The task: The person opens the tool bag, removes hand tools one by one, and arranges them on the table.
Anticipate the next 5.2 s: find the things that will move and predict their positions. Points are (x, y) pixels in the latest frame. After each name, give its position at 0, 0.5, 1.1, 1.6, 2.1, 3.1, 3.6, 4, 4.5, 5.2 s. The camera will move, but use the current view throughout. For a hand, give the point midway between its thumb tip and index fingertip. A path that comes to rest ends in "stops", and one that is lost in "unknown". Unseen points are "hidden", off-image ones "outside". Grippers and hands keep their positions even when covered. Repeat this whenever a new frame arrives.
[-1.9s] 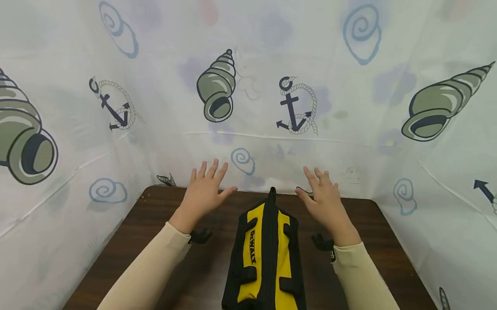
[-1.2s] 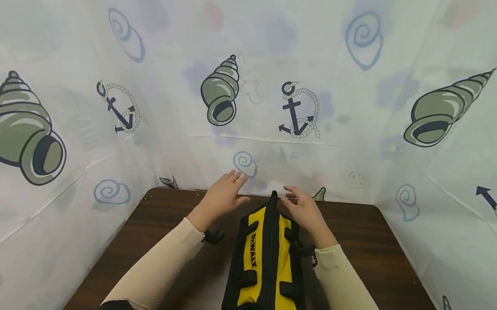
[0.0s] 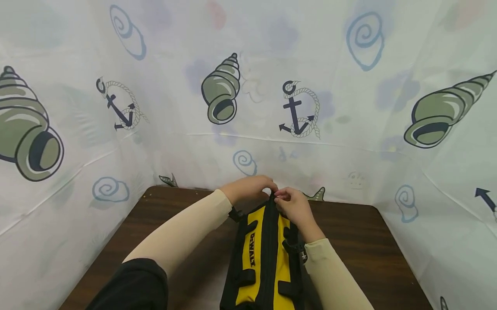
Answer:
yellow and black tool bag: (265, 259) (265, 258) (265, 257) (266, 256) (266, 254) (268, 251) (267, 251) (266, 251) (269, 248) (271, 245)
left hand: (268, 198) (265, 196) (264, 194) (265, 192) (265, 189) (264, 186) (264, 188) (261, 220) (241, 232) (233, 218)
right hand: (268, 198) (269, 200) (268, 211) (270, 228) (270, 252) outside (267, 288) (268, 267) (280, 245) (298, 228)

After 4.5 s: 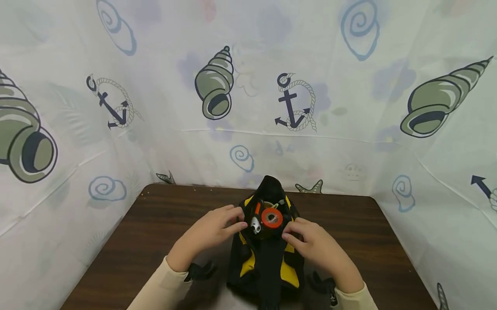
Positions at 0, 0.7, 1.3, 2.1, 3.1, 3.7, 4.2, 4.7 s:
small red tape spool: (272, 218) (272, 218) (272, 218) (272, 218) (272, 218) (271, 217) (270, 215) (269, 232)
left hand: (238, 227) (230, 214) (216, 208) (226, 211) stops
right hand: (277, 239) (295, 222) (307, 212) (297, 217) (262, 197) (258, 203) (260, 214) (262, 220)

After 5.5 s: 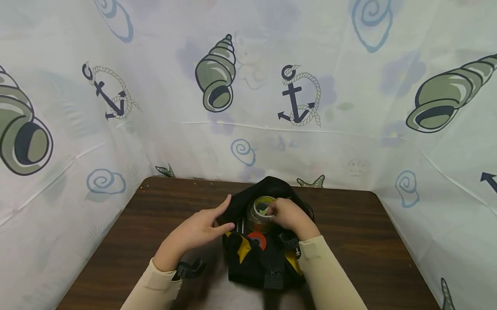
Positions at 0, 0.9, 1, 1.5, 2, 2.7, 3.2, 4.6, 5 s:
white tape roll with yellow core: (265, 208) (265, 204) (266, 204) (281, 201) (307, 197) (336, 198) (327, 210) (325, 206) (325, 206)
right hand: (263, 218) (262, 214) (263, 214) (280, 212) (309, 209) (329, 207) (320, 217) (322, 199) (303, 210)

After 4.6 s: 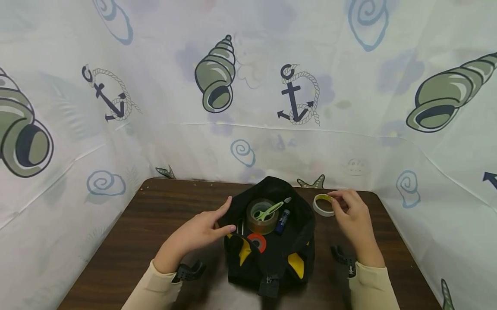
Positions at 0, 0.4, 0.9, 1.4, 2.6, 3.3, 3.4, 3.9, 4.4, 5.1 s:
light green scissors: (269, 211) (269, 211) (269, 211) (269, 211) (267, 217) (265, 216) (264, 214) (275, 200) (319, 189) (357, 193)
right hand: (323, 198) (304, 209) (271, 200) (260, 200) (265, 211) (267, 209) (266, 207) (283, 198) (330, 196) (363, 200)

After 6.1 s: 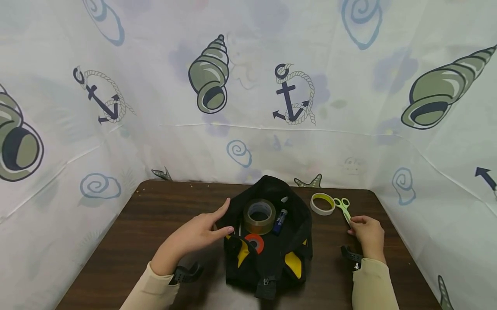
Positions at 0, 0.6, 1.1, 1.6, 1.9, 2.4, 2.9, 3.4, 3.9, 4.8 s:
right hand: (344, 222) (342, 219) (341, 220) (343, 216) (346, 207) (336, 196) (305, 200) (263, 196) (253, 204) (252, 210)

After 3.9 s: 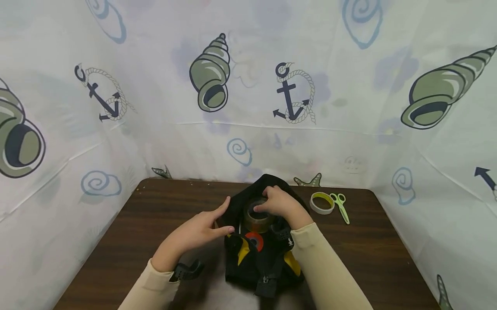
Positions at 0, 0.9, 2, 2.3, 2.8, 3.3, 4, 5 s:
brown packing tape roll: (259, 214) (259, 214) (259, 212) (261, 210) (269, 206) (314, 189) (370, 187) (368, 205)
right hand: (253, 202) (252, 209) (253, 205) (254, 203) (263, 200) (310, 188) (368, 185) (364, 203)

